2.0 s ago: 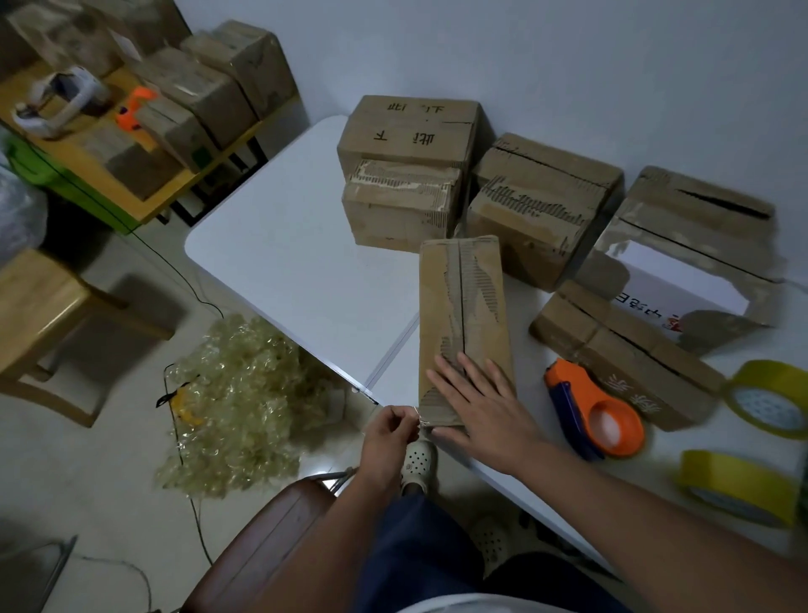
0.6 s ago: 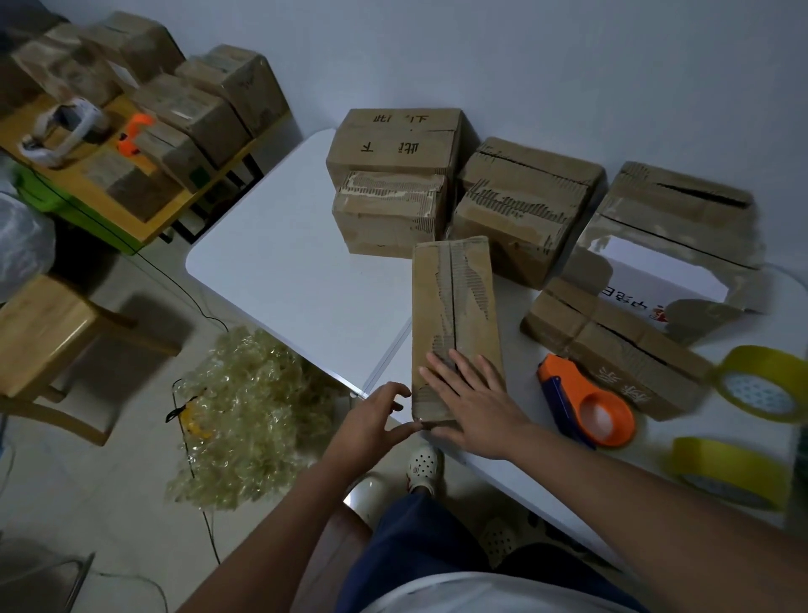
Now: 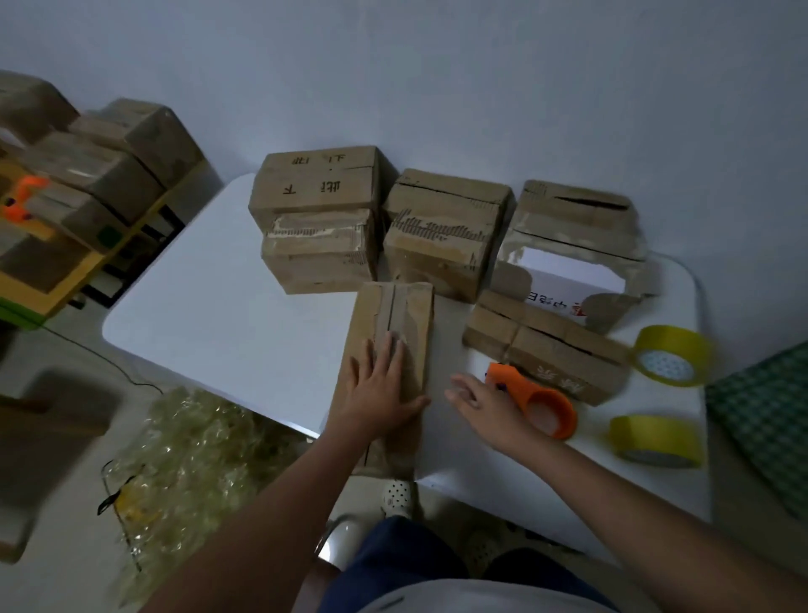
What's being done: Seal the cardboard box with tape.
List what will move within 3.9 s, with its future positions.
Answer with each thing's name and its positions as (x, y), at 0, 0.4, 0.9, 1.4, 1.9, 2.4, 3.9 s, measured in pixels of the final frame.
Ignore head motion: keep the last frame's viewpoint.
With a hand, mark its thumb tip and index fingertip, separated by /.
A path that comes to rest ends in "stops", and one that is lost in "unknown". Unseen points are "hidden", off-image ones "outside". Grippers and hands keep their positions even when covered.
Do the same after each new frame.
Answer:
long taped cardboard box: (383, 373) (358, 364) (347, 377) (343, 387) (377, 376) (387, 357) (386, 344)
left hand: (429, 398)/(400, 337) (340, 405)/(376, 356) (400, 379)/(398, 347) (415, 396)/(408, 352) (433, 410)/(443, 368) (448, 436)/(436, 376) (462, 358)/(462, 340)
right hand: (447, 391)/(445, 374) (475, 353)/(474, 330) (453, 380)/(449, 378) (444, 409)/(445, 400) (485, 415)/(480, 398) (483, 429)/(471, 398) (540, 414)/(537, 392)

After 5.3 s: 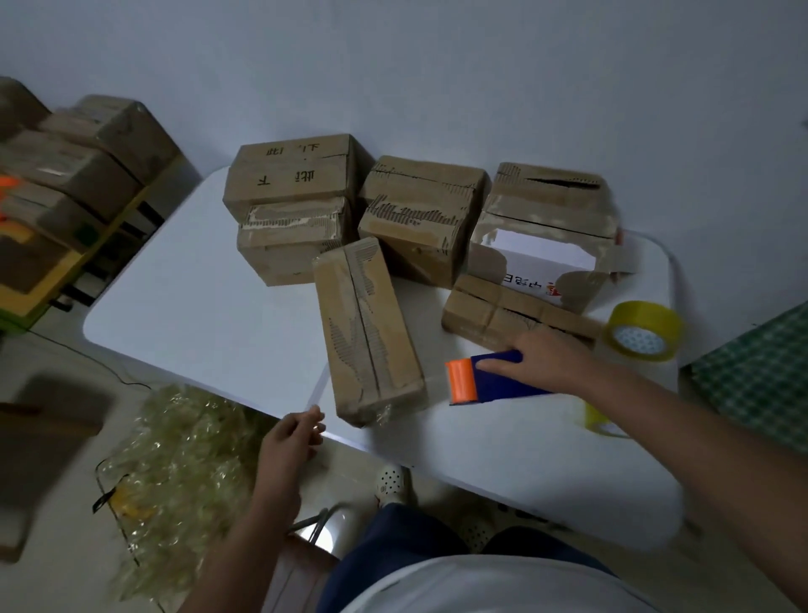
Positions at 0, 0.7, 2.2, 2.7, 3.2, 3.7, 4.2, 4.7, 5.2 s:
long taped cardboard box: (367, 331) (367, 331) (367, 331) (353, 326) (355, 325) (344, 331) stops
orange and blue tape dispenser: (499, 377) (481, 367) (450, 397) (452, 397) (491, 396) (488, 397) (489, 370) (481, 372) (481, 372)
left hand: (317, 412)/(326, 423) (312, 412)/(315, 427) (272, 407)/(280, 419) (383, 398)/(394, 362) (383, 397)/(394, 362) (399, 390)/(402, 381) (400, 391)/(402, 382) (400, 393)/(401, 382) (389, 406)/(384, 365)
right hand: (474, 359)/(507, 363) (452, 358)/(492, 352) (422, 382)/(461, 377) (427, 378)/(468, 380) (470, 378)/(511, 384) (475, 382)/(495, 381) (481, 355)/(506, 365) (436, 381)/(426, 396) (443, 380)/(438, 381)

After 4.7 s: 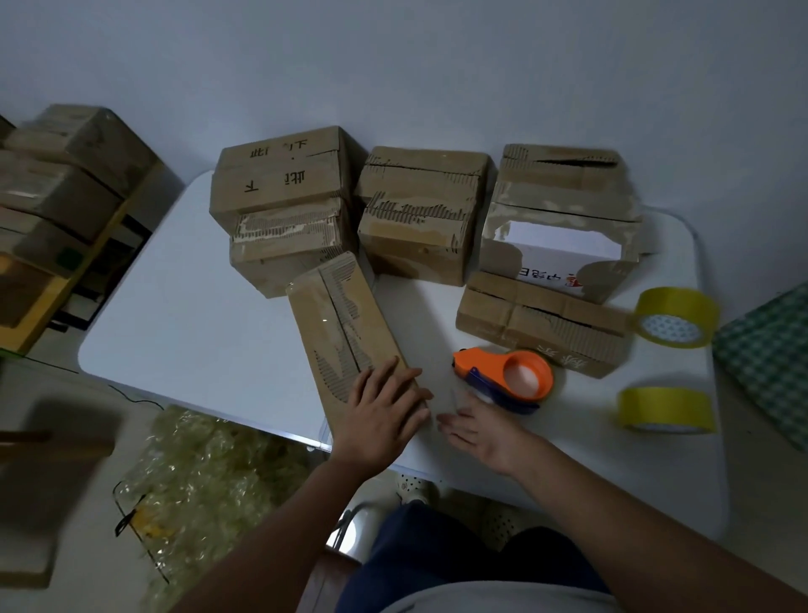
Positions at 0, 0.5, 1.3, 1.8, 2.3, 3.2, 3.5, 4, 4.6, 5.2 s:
long taped cardboard box: (352, 344) (356, 347) (357, 346) (353, 346) (352, 345) (384, 348) stops
left hand: (422, 409)/(421, 396) (411, 425)/(401, 380) (412, 424)/(403, 379) (411, 425)/(401, 379) (411, 423)/(402, 380) (360, 382)/(357, 357) (314, 448)/(352, 456) (332, 451)/(336, 460) (353, 436)/(357, 444) (332, 429)/(353, 430)
right hand: (458, 392)/(448, 407) (466, 391)/(461, 393) (463, 387)/(458, 390) (426, 386)/(423, 388) (428, 374)/(419, 371) (429, 396)/(445, 360) (379, 449)/(369, 381) (382, 448)/(368, 385) (392, 451)/(366, 385) (399, 445)/(367, 385)

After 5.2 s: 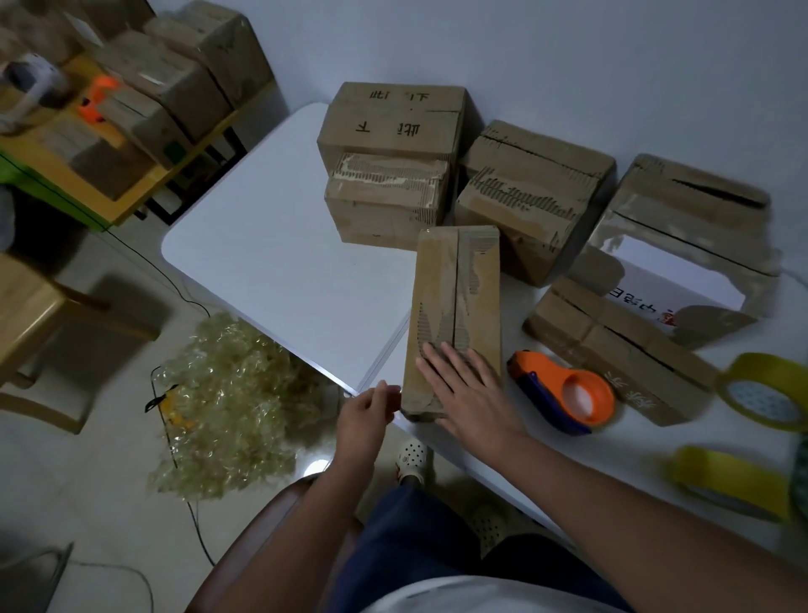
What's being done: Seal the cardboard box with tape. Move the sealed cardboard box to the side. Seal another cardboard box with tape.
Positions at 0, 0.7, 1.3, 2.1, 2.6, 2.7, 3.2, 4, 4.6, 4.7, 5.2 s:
long taped cardboard box: (453, 321) (454, 320) (440, 334) (336, 298) (258, 194) (249, 175) (256, 117) (268, 131) stops
small cardboard box with torn seam: (386, 201) (386, 201) (386, 201) (386, 201) (386, 201) (386, 201) (390, 194) (406, 245) (419, 290) (424, 295) (426, 294)
left hand: (382, 384)/(401, 392) (413, 412)/(400, 383) (462, 359)/(436, 309) (441, 317)/(403, 279) (288, 254)/(295, 214) (263, 237)/(280, 198) (276, 175)/(287, 140) (373, 232)/(378, 216) (387, 265)/(397, 248) (392, 267)/(402, 251) (396, 266)/(417, 256)
right hand: (438, 421)/(427, 353) (432, 421)/(427, 352) (467, 356)/(477, 332) (490, 337)/(492, 321) (402, 256)/(413, 256) (398, 238)/(412, 240) (423, 195)/(437, 207) (462, 254)/(452, 271) (504, 321)/(504, 322) (532, 356)/(543, 351) (531, 400)/(541, 404)

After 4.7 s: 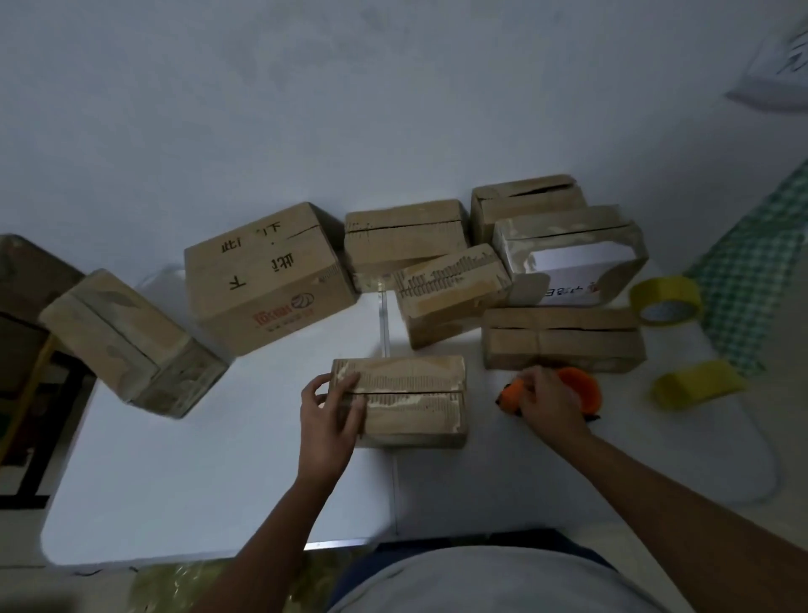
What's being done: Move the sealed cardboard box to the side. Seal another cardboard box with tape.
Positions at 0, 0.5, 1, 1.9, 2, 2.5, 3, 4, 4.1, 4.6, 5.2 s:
orange and blue tape dispenser: (552, 396) (541, 408) (525, 393) (579, 447) (605, 457) (573, 377) (475, 350) (420, 332) (417, 335) (416, 342) (412, 351)
narrow flat cardboard box: (563, 339) (563, 339) (563, 339) (569, 374) (570, 375) (585, 370) stops
left hand: (360, 400)/(356, 377) (365, 397)/(371, 372) (366, 394)/(370, 374) (486, 385)/(524, 378) (484, 385)/(523, 378) (515, 329)/(526, 335) (404, 316)/(422, 321) (372, 347)/(388, 342) (375, 354)/(388, 345) (379, 365)/(388, 351) (378, 381)/(389, 369)
right hand: (519, 390)/(521, 379) (540, 424)/(548, 421) (539, 401)/(540, 400) (594, 457)/(591, 449) (623, 467)/(618, 457) (610, 375)/(598, 372) (496, 337)/(491, 338) (443, 307)/(417, 320) (439, 308)/(414, 323) (434, 314)/(420, 335) (425, 320)/(418, 343)

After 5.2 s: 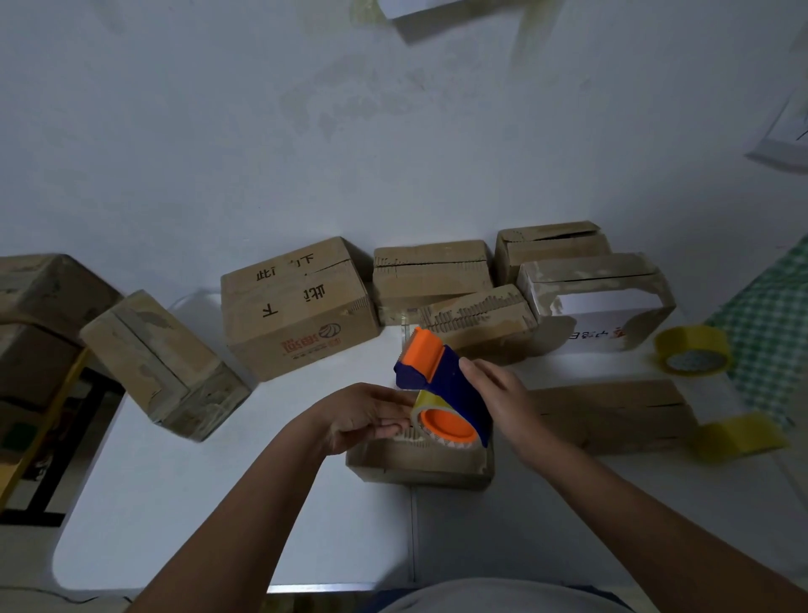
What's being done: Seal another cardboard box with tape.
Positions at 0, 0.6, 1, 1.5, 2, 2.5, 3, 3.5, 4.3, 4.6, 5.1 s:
orange and blue tape dispenser: (443, 388) (441, 390) (439, 394) (441, 387) (445, 440) (439, 401) (434, 410) (441, 406) (442, 386) (458, 375) (460, 374)
left hand: (408, 416)/(419, 404) (408, 424)/(416, 420) (409, 427)/(415, 422) (412, 408)/(420, 412) (377, 356)/(383, 365) (409, 379)/(429, 375) (409, 385)/(414, 384) (416, 378)/(418, 385) (419, 358)/(417, 359) (419, 353)/(417, 353) (413, 344)/(411, 350)
right hand: (461, 358)/(450, 381) (460, 360)/(449, 382) (454, 366)/(448, 390) (458, 359)/(453, 383) (443, 425)/(450, 423) (448, 412)/(452, 400) (446, 425)/(444, 400) (448, 420)/(449, 401) (438, 416)/(454, 395) (456, 402)/(472, 385) (463, 400)/(477, 385)

